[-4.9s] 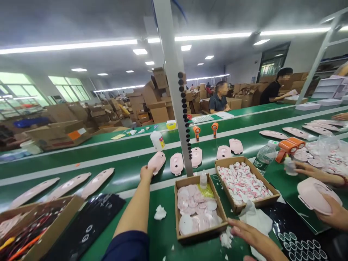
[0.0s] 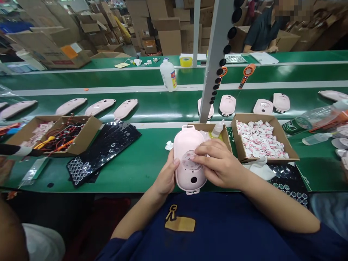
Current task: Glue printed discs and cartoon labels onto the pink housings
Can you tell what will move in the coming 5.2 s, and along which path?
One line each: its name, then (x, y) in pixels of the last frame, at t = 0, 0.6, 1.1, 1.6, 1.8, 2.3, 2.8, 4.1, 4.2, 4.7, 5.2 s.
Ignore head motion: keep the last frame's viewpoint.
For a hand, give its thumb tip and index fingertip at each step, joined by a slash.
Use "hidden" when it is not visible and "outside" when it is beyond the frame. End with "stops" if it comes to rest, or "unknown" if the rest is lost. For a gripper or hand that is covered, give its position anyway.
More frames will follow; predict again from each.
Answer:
pink oval housing: (189, 159) (195, 161) (196, 159) (199, 160) (200, 162) (204, 161) (202, 160) (202, 159) (202, 160) (179, 154) (182, 157)
round printed disc: (190, 159) (199, 159) (197, 163) (201, 162) (203, 163) (203, 167) (200, 169) (205, 168) (204, 168) (178, 156) (183, 160)
small clear glue bottle: (217, 130) (217, 130) (217, 130) (217, 130) (217, 130) (217, 130) (217, 130) (217, 130) (217, 130) (217, 130) (226, 129)
left hand: (179, 157)/(184, 143) (186, 158)/(188, 143) (192, 165)/(189, 147) (194, 161)/(194, 146) (193, 159)/(196, 147) (198, 163)/(196, 148) (198, 169)/(195, 150) (202, 167)/(194, 148) (201, 167)/(192, 148) (182, 158)/(171, 146) (183, 162)/(174, 147)
right hand: (203, 164)/(190, 162) (210, 168)/(202, 167) (199, 190)/(190, 170) (203, 173)/(200, 162) (212, 172)/(204, 171) (215, 181)/(202, 183) (222, 184)/(205, 183) (210, 169)/(224, 135) (210, 169)/(221, 136) (222, 133)/(229, 120) (219, 135)/(222, 123)

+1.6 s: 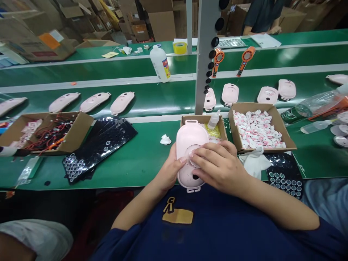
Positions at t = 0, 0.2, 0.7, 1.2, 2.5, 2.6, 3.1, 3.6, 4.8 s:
pink oval housing: (191, 154) (193, 156) (196, 155) (194, 154) (195, 153) (194, 154) (171, 148) (175, 151) (188, 155)
round printed disc: (194, 157) (194, 158) (195, 162) (192, 164) (197, 162) (197, 162) (170, 151) (175, 155) (188, 170)
small clear glue bottle: (214, 120) (214, 120) (214, 120) (214, 120) (214, 120) (214, 120) (214, 120) (220, 120) (223, 170)
left hand: (185, 156)/(186, 140) (185, 154)/(189, 141) (190, 158)/(189, 142) (190, 164)/(187, 144) (194, 161)/(187, 142) (194, 162)/(186, 142) (174, 153)/(163, 140) (175, 157)/(166, 141) (186, 172)/(178, 138)
right hand: (196, 168)/(192, 156) (204, 167)/(195, 165) (207, 175)/(194, 177) (215, 178)/(197, 178) (204, 163)/(217, 127) (203, 163)/(214, 128) (217, 125)/(225, 111) (213, 128)/(216, 114) (235, 171)/(218, 162)

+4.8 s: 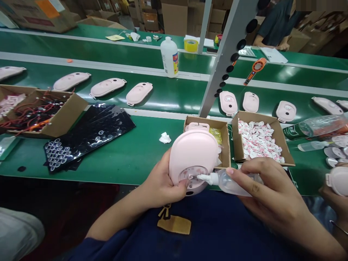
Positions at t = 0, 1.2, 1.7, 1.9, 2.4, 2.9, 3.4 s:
pink oval housing: (194, 159) (168, 149) (187, 148) (194, 147) (213, 146) stops
round printed disc: (193, 176) (169, 155) (188, 152) (195, 150) (213, 147) (215, 147) (215, 153)
small clear glue bottle: (231, 182) (242, 133) (220, 124) stops
small white cartoon label: hidden hidden hidden hidden (233, 145) (216, 146) (217, 150)
left hand: (190, 178)/(186, 140) (173, 154)/(162, 138) unknown
right hand: (242, 184)/(228, 172) (236, 140)/(236, 126) (223, 127)/(230, 115) (253, 136)/(247, 133) (243, 145)/(235, 141) (226, 162)/(218, 150) (220, 155)/(234, 123)

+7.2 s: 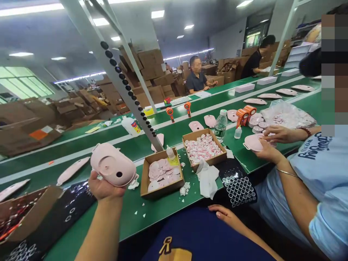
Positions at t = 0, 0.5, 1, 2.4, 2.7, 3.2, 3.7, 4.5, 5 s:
pink oval housing: (113, 165) (115, 183) (123, 170) hidden (128, 148) (136, 148) (136, 145) (134, 144) (133, 146)
round printed disc: hidden hidden hidden (135, 155) (135, 155) (138, 153) (141, 148) (139, 152) (139, 154)
left hand: (100, 168)/(110, 157) (90, 196)/(101, 182) (104, 169)/(116, 163) unknown

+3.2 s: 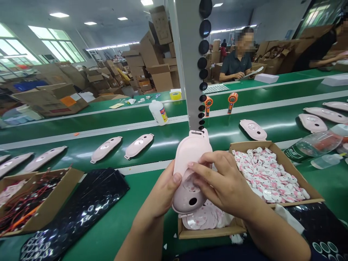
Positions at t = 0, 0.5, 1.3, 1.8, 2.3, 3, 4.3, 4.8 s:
pink oval housing: (191, 171) (189, 164) (188, 165) (188, 170) (136, 154) (180, 167) (185, 164) (187, 165)
round printed disc: (192, 179) (197, 169) (192, 176) (193, 182) (145, 170) (184, 174) (188, 179) (190, 181)
small clear glue bottle: (217, 166) (217, 166) (217, 166) (217, 166) (217, 166) (244, 159) (224, 178) (224, 179)
left hand: (179, 169)/(192, 155) (183, 175)/(184, 150) (187, 174)/(181, 155) (187, 181)/(174, 158) (148, 169)/(146, 144) (176, 175)/(172, 152) (180, 180)/(180, 152) (182, 181)/(181, 152)
right hand: (197, 176)/(189, 166) (209, 170)/(209, 176) (201, 174)/(212, 143) (201, 180)/(210, 140) (224, 173)/(223, 160) (245, 161)/(240, 133) (227, 182)/(217, 174) (230, 182)/(218, 173)

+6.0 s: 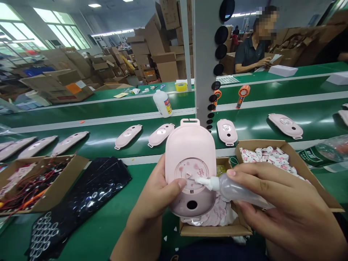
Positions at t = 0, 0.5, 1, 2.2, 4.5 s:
pink oval housing: (191, 169) (187, 166) (149, 142) (186, 189) hidden
round printed disc: (191, 175) (188, 172) (149, 151) (184, 188) hidden
small clear glue bottle: (238, 189) (259, 183) (233, 172) (221, 163) (221, 163)
left hand: (188, 177)/(185, 150) (183, 171)/(178, 148) (156, 158)/(151, 131) (191, 189)/(181, 164) unknown
right hand: (241, 194)/(227, 179) (255, 184)/(244, 168) (237, 179)/(225, 162) (263, 171)/(254, 166) unknown

